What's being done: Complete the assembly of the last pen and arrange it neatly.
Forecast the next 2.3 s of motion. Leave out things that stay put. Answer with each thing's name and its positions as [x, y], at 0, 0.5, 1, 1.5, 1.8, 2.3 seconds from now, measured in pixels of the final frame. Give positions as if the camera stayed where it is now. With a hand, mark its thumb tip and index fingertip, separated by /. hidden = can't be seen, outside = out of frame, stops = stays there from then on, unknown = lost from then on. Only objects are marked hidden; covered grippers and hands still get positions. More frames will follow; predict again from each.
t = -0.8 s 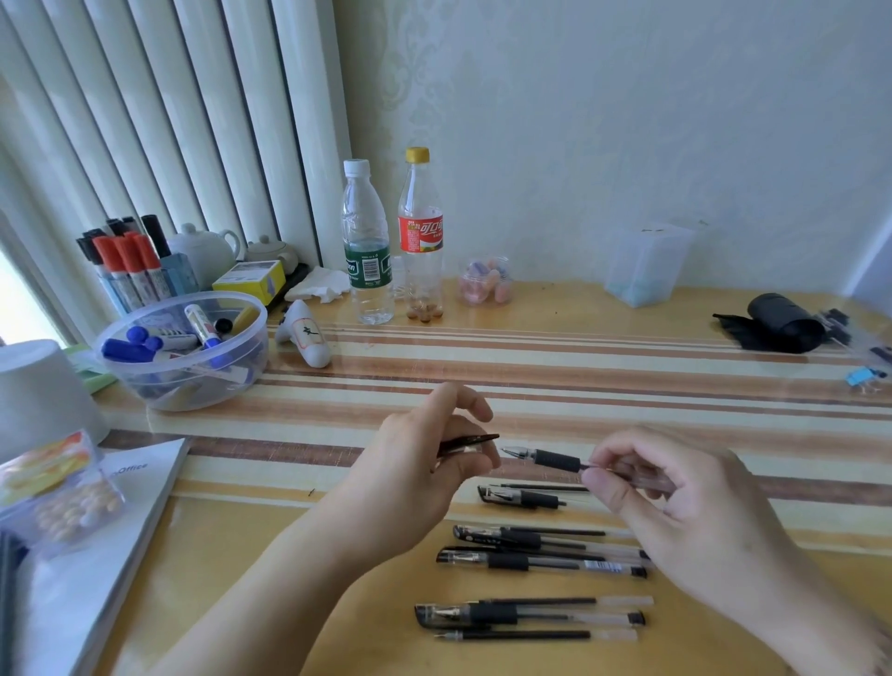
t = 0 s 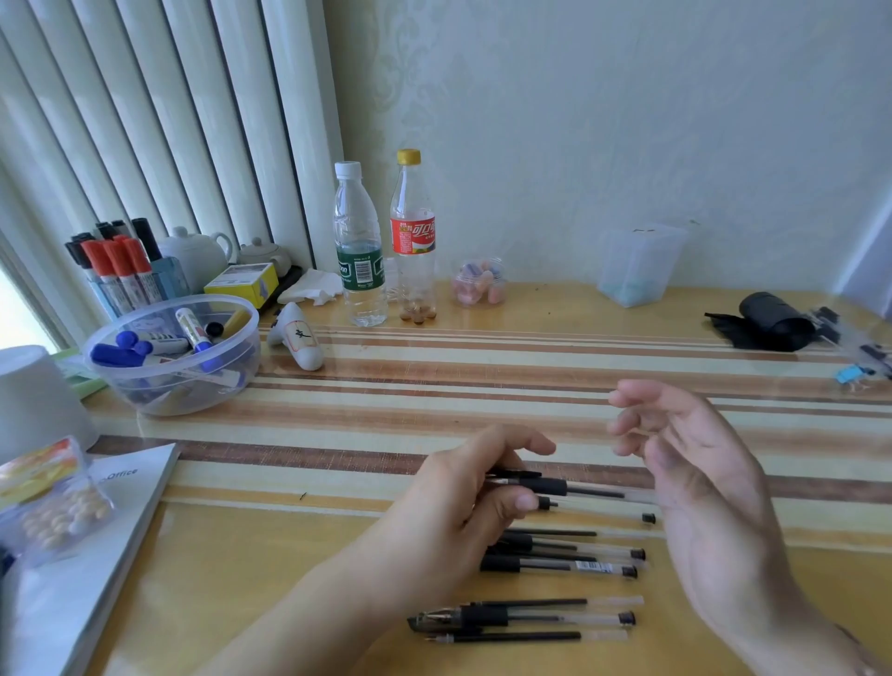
clear gel pen with black grip: [578, 489] [563, 469] [576, 446] [560, 433] [546, 462] [540, 478]
pen cap with black clip: [510, 478] [497, 455] [503, 434] [494, 431] [486, 457] [475, 477]
left hand: [529, 482]/[551, 452] [521, 464]/[529, 453] [472, 429]/[484, 440] [472, 434]/[478, 424] [480, 453]/[489, 440] [449, 432]/[465, 421]
right hand: [652, 452]/[618, 398] [581, 467]/[562, 455] [597, 449]/[582, 441] [607, 443]/[597, 431] [580, 456]/[570, 446] [599, 449]/[582, 430]

